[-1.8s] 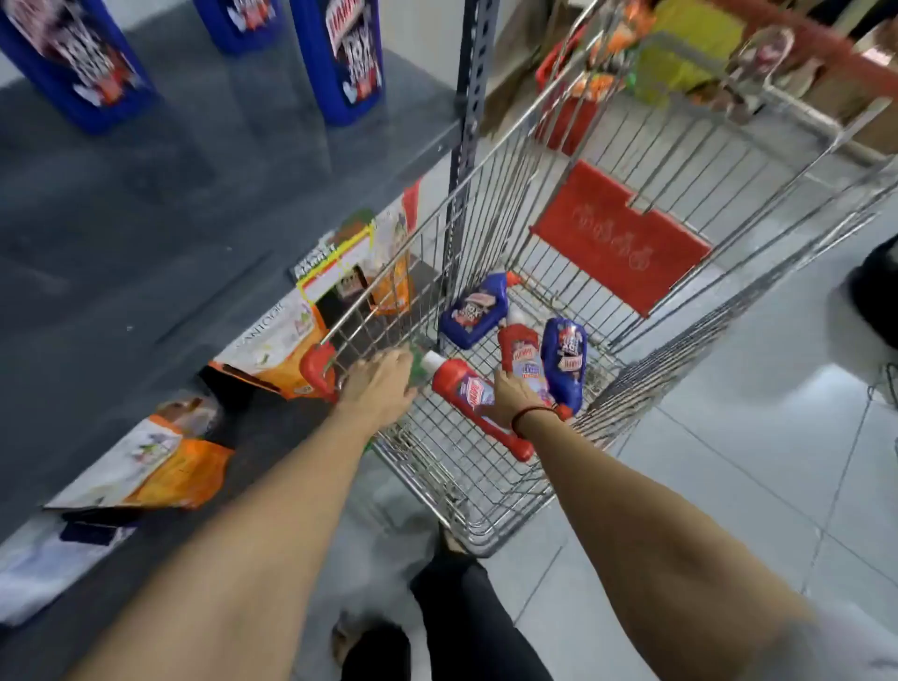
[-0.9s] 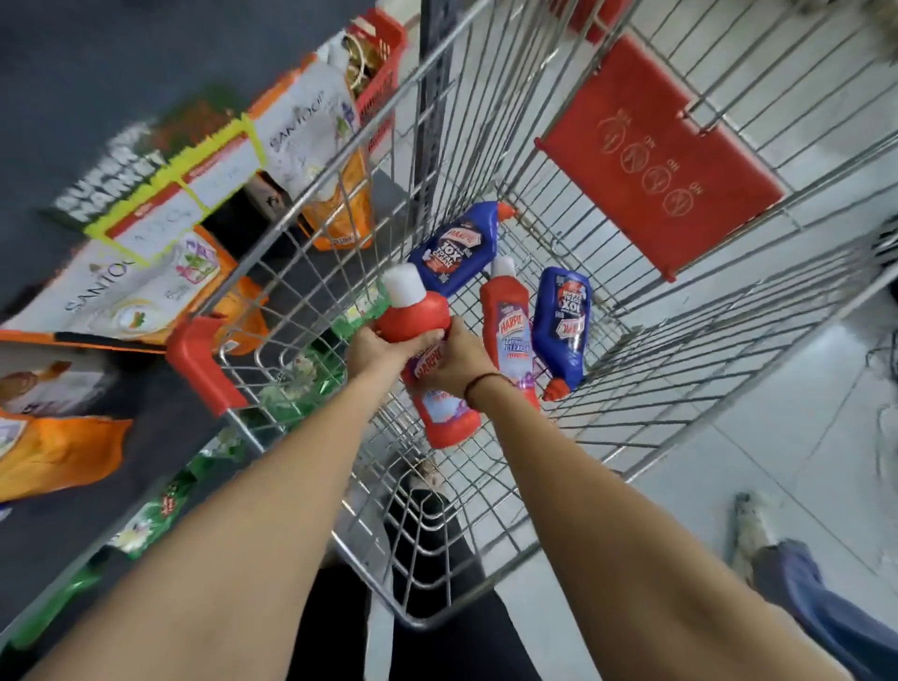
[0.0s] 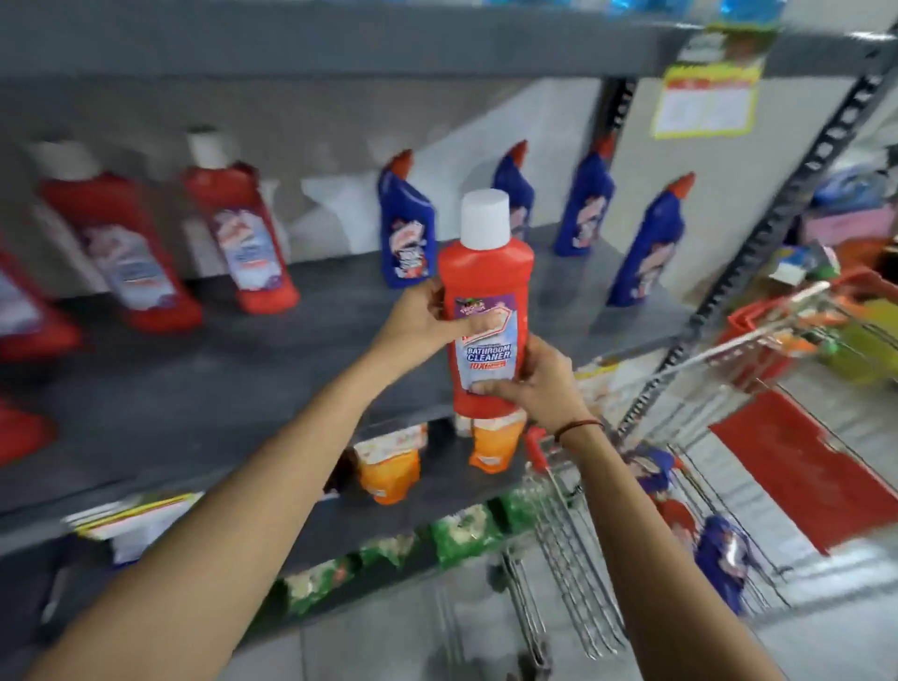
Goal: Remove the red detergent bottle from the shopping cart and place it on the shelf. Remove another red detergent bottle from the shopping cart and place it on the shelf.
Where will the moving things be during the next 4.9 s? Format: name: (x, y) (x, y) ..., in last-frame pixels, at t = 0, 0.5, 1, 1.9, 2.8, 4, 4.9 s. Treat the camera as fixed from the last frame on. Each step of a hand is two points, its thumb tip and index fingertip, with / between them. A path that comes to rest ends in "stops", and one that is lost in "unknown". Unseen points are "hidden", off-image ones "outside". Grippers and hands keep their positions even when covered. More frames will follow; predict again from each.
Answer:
red Harpic bottle with white cap: (485, 317) (123, 328) (105, 323) (108, 331) stops
red Harpic bottle with white cap: (676, 521) (676, 521) (676, 521) (676, 521) (677, 541) (670, 465) (314, 286)
left hand: (491, 325)/(482, 299) (127, 344)/(105, 309) (105, 326)/(83, 297) (470, 364)/(469, 350) (642, 569)/(616, 543) (658, 509)/(637, 488) (329, 376)/(305, 334)
right hand: (473, 391)/(490, 351) (141, 404)/(161, 343) (112, 392)/(144, 330) (512, 355)/(517, 351) (670, 528)/(696, 544) (660, 458)/(658, 462) (295, 315)/(319, 287)

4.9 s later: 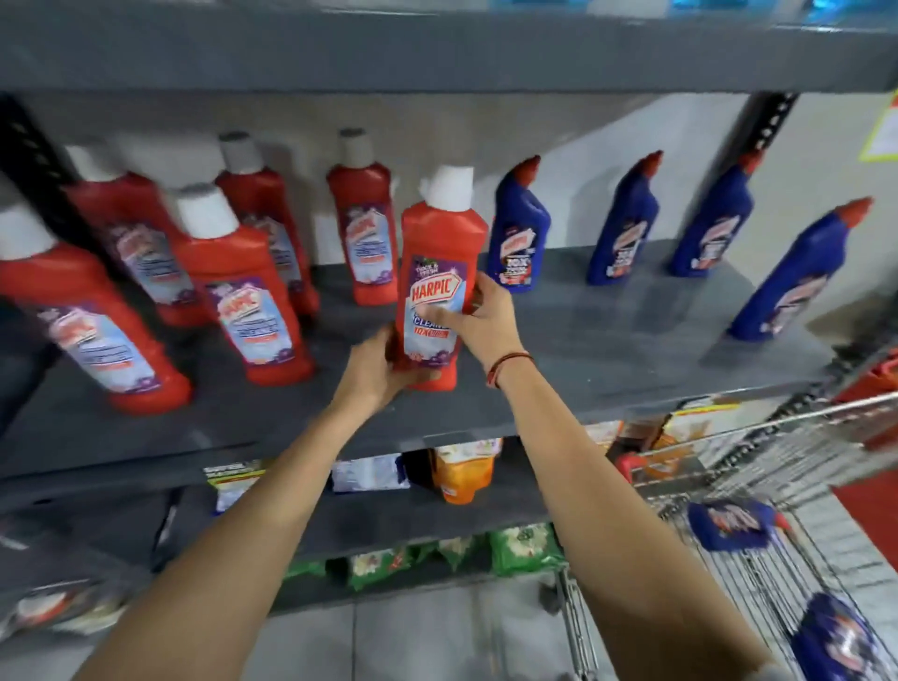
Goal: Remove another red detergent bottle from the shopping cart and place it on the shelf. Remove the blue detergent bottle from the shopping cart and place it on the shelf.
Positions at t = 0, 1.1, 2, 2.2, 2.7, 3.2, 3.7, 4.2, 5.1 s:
red Harpic bottle with white cap: (436, 288) (376, 296) stops
blue Harpic bottle with red cap: (734, 525) (734, 525) (748, 517) (747, 525) (765, 520) (840, 401) (598, 288) (536, 305) (560, 322)
left hand: (438, 376)/(418, 333) (584, 397)/(551, 357) (725, 534)/(719, 519) (733, 546)/(714, 530) (741, 549)/(726, 526) (777, 457)/(768, 412) (593, 366)/(578, 335) (546, 371)/(515, 339) (753, 437)/(726, 394)
right hand: (419, 315)/(442, 290) (628, 381)/(635, 378) (752, 533)/(747, 554) (735, 531)/(732, 547) (745, 537)/(746, 544) (827, 423)/(848, 410) (601, 326)/(620, 290) (542, 334)/(553, 297) (801, 417)/(813, 418)

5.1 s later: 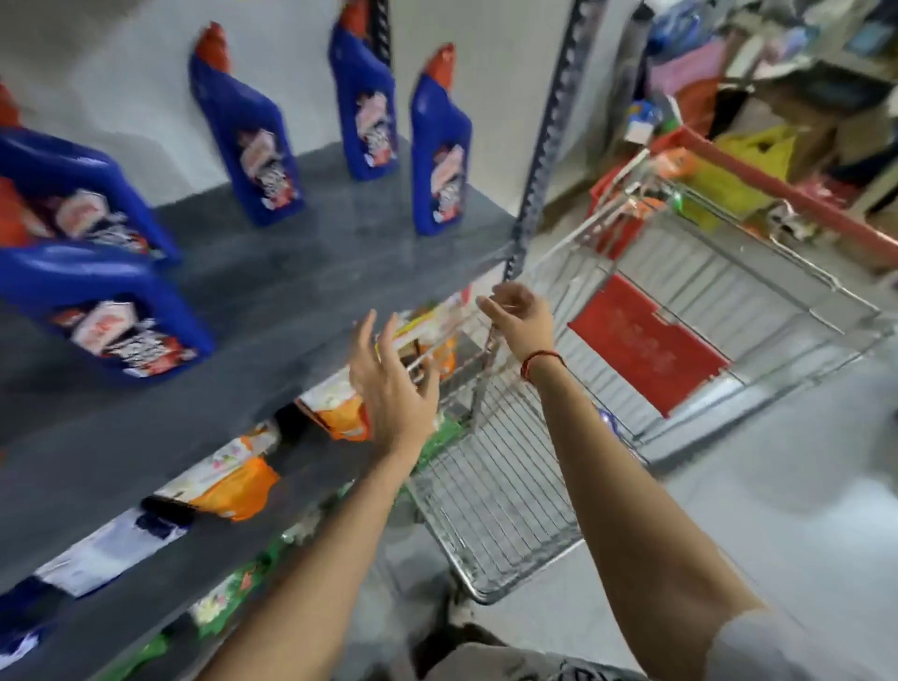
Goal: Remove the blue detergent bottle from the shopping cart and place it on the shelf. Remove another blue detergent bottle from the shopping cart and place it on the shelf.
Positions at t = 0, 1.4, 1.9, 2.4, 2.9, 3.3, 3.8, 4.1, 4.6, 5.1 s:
blue Harpic bottle with red cap: (609, 421) (537, 430) (536, 434) (519, 427) (502, 303) (345, 199) (297, 219) (307, 209) (317, 207) (316, 207)
left hand: (427, 353)/(392, 318) (505, 448)/(508, 404) (504, 462)/(499, 417) (513, 477)/(493, 447) (495, 371)/(481, 335) (370, 277)/(336, 247) (311, 289)/(293, 270) (312, 275)/(296, 260) (323, 277)/(299, 259) (289, 321)/(261, 291)
right hand: (479, 304)/(490, 299) (517, 454)/(516, 409) (529, 435)/(577, 435) (516, 421)/(537, 425) (500, 311)/(515, 292) (354, 230)/(363, 174) (323, 271)/(329, 213) (340, 282)/(340, 240) (346, 276)/(346, 238) (358, 259)/(375, 245)

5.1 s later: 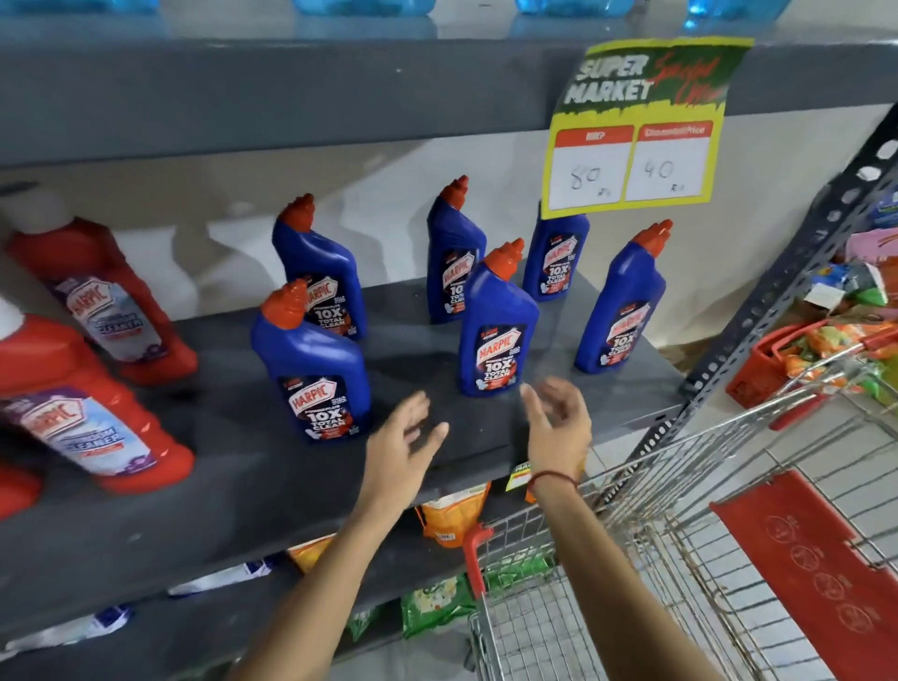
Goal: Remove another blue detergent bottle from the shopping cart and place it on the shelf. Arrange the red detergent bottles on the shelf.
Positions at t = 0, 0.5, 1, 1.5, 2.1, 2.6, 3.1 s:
red Harpic bottle with white cap: (14, 489) (14, 489) (14, 489) (14, 489) (14, 489) (14, 489) outside
red Harpic bottle with white cap: (70, 407) (70, 407) (70, 407) (70, 407) (102, 397) (72, 406) (72, 406)
blue Harpic bottle with red cap: (313, 372) (331, 367) (350, 359) (337, 363) stops
left hand: (445, 428)/(429, 391) (327, 439)/(309, 420) (342, 427)/(327, 410) (119, 495)/(112, 496) (145, 492)/(115, 450) (100, 519)/(77, 470) outside
right hand: (522, 387)/(542, 378) (358, 428)/(371, 382) (376, 429)/(384, 383) (265, 460)/(267, 443) (147, 477)/(168, 431) (163, 479)/(197, 444) outside/(30, 450)

